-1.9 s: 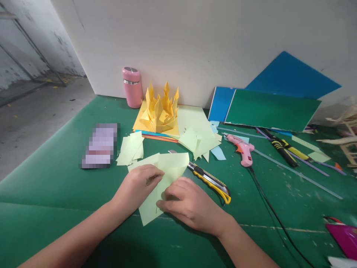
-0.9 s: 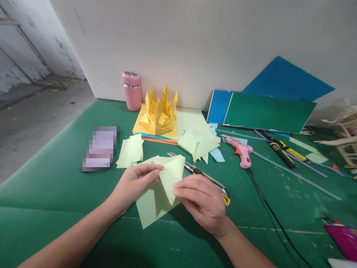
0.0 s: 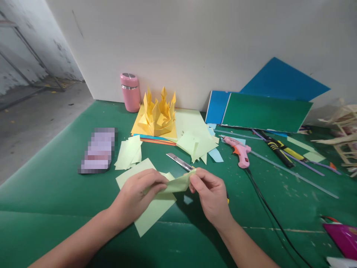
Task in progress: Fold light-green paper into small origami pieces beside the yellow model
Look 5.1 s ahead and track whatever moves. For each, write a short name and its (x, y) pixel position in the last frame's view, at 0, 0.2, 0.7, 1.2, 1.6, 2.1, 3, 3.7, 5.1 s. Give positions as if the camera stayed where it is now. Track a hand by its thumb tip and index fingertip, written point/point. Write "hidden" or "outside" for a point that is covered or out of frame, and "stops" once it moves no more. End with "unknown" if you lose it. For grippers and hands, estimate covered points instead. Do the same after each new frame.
light-green paper folded into a triangle: (176, 184) (176, 184) (175, 187) (175, 190) (176, 192) (175, 187) (164, 186) stops
left hand: (163, 182)/(167, 187) (164, 183)/(169, 186) (159, 188)/(181, 189) (164, 191)/(187, 193) (167, 194)/(190, 198) (160, 186)/(177, 184) (157, 189)/(158, 196) (156, 192)/(156, 195) (153, 189)/(159, 187)
right hand: (190, 175)/(190, 189) (190, 174)/(187, 181) (187, 177)/(185, 177) (187, 179)/(187, 181) (189, 179)/(189, 185) (186, 181)/(188, 184) (166, 205)/(168, 210) (163, 218)/(163, 216) (164, 223)/(160, 220)

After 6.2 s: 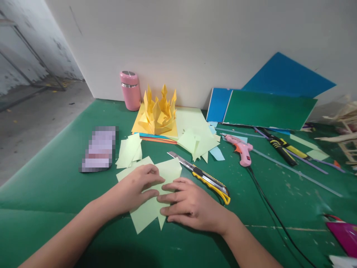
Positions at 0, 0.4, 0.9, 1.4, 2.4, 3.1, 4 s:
light-green paper folded into a triangle: (165, 186) (166, 188) (166, 187) (166, 187) (168, 186) (158, 195) (159, 185)
yellow and black utility knife: (202, 176) (190, 170) (191, 167) (199, 174) stops
left hand: (157, 190)/(163, 188) (155, 189)/(165, 184) (155, 188)/(164, 185) (155, 187)/(163, 166) (157, 182)/(162, 152) (142, 175)/(152, 187) (158, 173)/(160, 180)
right hand: (165, 220)/(161, 219) (184, 179)/(179, 180) (187, 172)/(183, 171) (177, 178)/(179, 172) (181, 178)/(189, 153) (179, 196)/(164, 200) (175, 182)/(175, 189)

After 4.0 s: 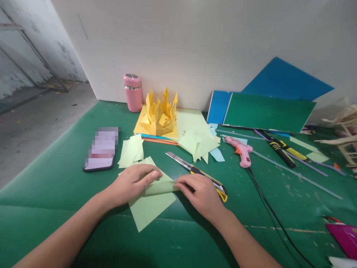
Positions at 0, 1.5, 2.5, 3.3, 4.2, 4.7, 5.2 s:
yellow and black utility knife: (199, 173) (199, 173) (199, 173) (199, 173) (199, 173) (195, 172) (200, 180)
left hand: (160, 172)/(161, 179) (156, 179)/(161, 183) (158, 181)/(161, 185) (158, 181)/(161, 186) (158, 183)/(161, 186) (160, 188)/(159, 196) (160, 187)/(156, 189)
right hand: (176, 182)/(175, 189) (177, 180)/(174, 181) (180, 183)/(178, 189) (162, 191)/(160, 199) (191, 185)/(191, 196) (195, 176)/(186, 165) (200, 182)/(185, 179)

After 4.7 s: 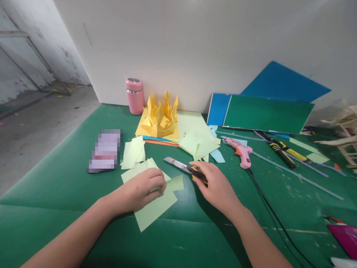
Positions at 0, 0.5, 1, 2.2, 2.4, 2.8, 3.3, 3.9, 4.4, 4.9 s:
yellow and black utility knife: (196, 173) (201, 180) (202, 180) (201, 185) (199, 185) (197, 185) (196, 186) (194, 187) (189, 190) (186, 195)
left hand: (162, 188)/(161, 196) (162, 188)/(158, 189) (162, 183)/(168, 184) (161, 185)/(170, 182) (157, 180)/(171, 182) (156, 185)/(170, 182) (156, 187)/(170, 182) (150, 181)/(170, 183) (148, 180)/(171, 182) (155, 178)/(170, 180)
right hand: (196, 176)/(188, 166) (201, 182)/(186, 180) (195, 182)/(182, 180) (194, 188)/(184, 187) (192, 189)/(182, 187) (189, 189)/(179, 188) (189, 190)/(178, 189) (186, 189)/(177, 190) (182, 191)/(172, 190) (181, 198)/(170, 197)

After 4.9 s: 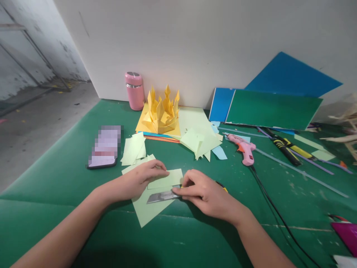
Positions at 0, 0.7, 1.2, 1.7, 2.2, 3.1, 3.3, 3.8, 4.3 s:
light-green paper folded into a triangle: (163, 181) (168, 185) (173, 176) (199, 142) (197, 145) stops
light-green paper sheet: (151, 194) (151, 194) (151, 194) (151, 194) (151, 194) (156, 195) (157, 196) (164, 172) (169, 155)
yellow and black utility knife: (187, 191) (202, 177) (202, 176) (202, 176) (200, 174) (212, 175) stops
light-green paper offcut strip: hidden hidden (159, 170) (135, 145) stops
left hand: (155, 174)/(171, 177) (156, 176)/(169, 181) (153, 165)/(166, 164) (133, 149)/(130, 141) (132, 149)/(134, 136) (163, 180)/(166, 165) (165, 179)/(164, 182) (162, 167)/(162, 152) (162, 164)/(155, 151)
right hand: (182, 194)/(170, 194) (182, 182)/(174, 171) (189, 174)/(178, 170) (212, 158)/(207, 143) (194, 171)/(185, 174) (174, 193)/(162, 189) (179, 188)/(165, 183) (184, 179)/(183, 176) (179, 187)/(170, 172)

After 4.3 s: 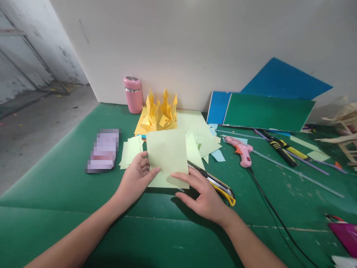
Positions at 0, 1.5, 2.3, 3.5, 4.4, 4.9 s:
light-green paper sheet: (167, 159) (182, 164) (194, 161) (195, 161) stops
left hand: (161, 167)/(154, 154) (174, 182)/(171, 183) (180, 191)/(180, 181) (173, 183)/(172, 186) (173, 185)/(173, 183) (171, 187)/(172, 185)
right hand: (178, 191)/(169, 175) (173, 183)/(170, 175) (180, 172)/(182, 175) (182, 171)/(185, 168) (185, 168)/(187, 170) (184, 169)/(188, 177)

